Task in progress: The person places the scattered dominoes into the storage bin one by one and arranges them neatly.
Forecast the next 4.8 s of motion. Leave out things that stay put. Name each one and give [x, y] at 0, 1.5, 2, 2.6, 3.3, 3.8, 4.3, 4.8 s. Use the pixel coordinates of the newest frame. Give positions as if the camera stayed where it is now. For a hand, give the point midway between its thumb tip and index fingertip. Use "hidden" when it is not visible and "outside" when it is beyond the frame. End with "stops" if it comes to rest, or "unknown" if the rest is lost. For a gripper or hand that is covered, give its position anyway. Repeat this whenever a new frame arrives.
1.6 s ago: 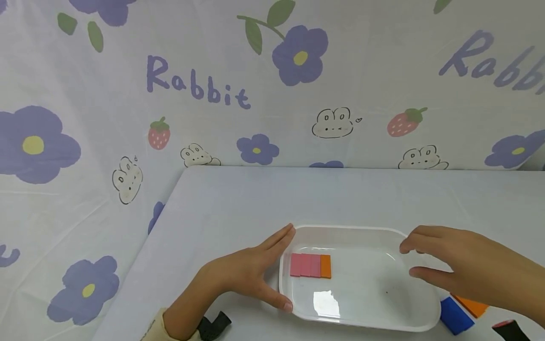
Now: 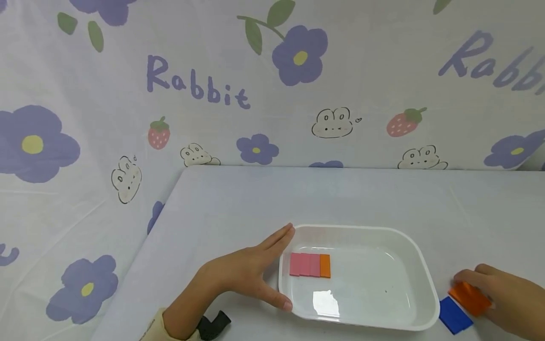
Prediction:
orange domino: [475, 296] hidden hidden [472, 282] [449, 274] [437, 261] [423, 254] [406, 248]

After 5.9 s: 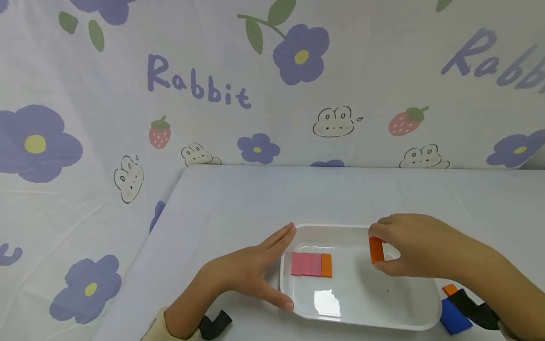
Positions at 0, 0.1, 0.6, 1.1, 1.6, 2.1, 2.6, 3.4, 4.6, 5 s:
orange domino: [376, 249] [374, 250] [362, 254] [354, 253] [345, 257] [342, 262] [342, 266] [338, 265] stops
right hand: [368, 252] [366, 252] [359, 256] [352, 252] [343, 256] [341, 258] [340, 261] [335, 261] [331, 261] [328, 261]

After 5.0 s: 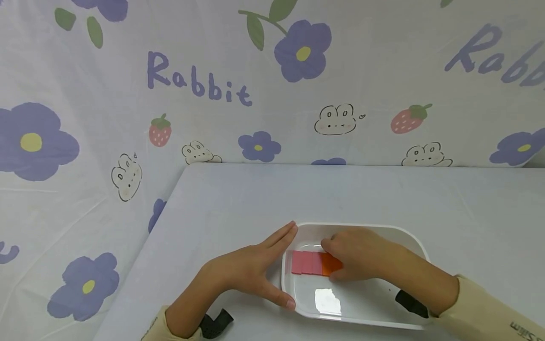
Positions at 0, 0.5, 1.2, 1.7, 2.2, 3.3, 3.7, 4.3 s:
right hand: [330, 260] [329, 260] [349, 252] [375, 261] [423, 263] [443, 297] stops

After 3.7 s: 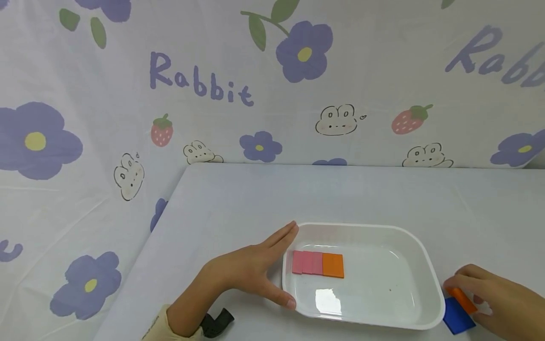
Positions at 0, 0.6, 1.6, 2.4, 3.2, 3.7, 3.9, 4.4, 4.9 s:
orange domino: [463, 300] [465, 301] [467, 293] [464, 275] [451, 261] [438, 251] [433, 244] [416, 236] [398, 234]
right hand: [441, 298] [440, 297] [440, 289] [440, 268] [432, 257] [422, 250] [412, 243] [399, 239] [384, 236]

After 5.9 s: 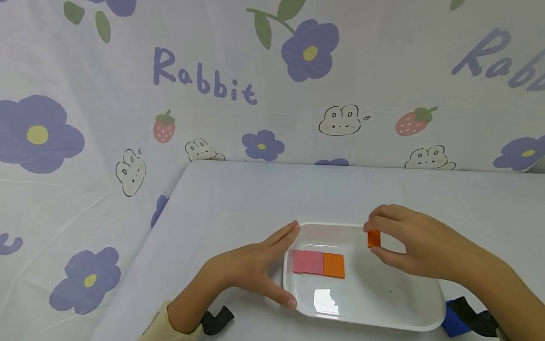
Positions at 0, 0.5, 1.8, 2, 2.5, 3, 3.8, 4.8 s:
orange domino: [374, 239] [364, 241] [353, 263] [352, 265] [351, 270] stops
right hand: [364, 238] [356, 240] [345, 260] [343, 260] [341, 261] [342, 262] [338, 262] [334, 263]

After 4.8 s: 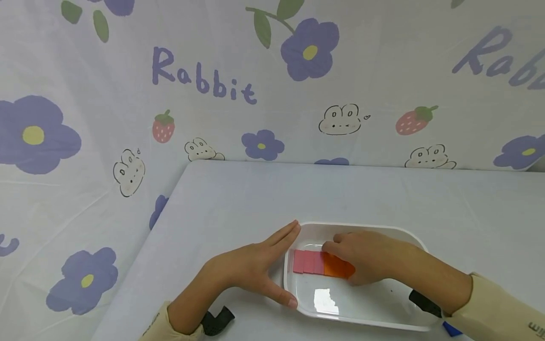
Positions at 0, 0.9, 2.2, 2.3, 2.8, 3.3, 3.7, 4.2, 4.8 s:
blue domino: [452, 330] [452, 330] [452, 330] [452, 330] [460, 320] [460, 318] [458, 315] stops
right hand: [334, 263] [335, 257] [443, 275] [444, 285] [429, 305] [429, 305] [424, 301] [423, 301] [429, 302]

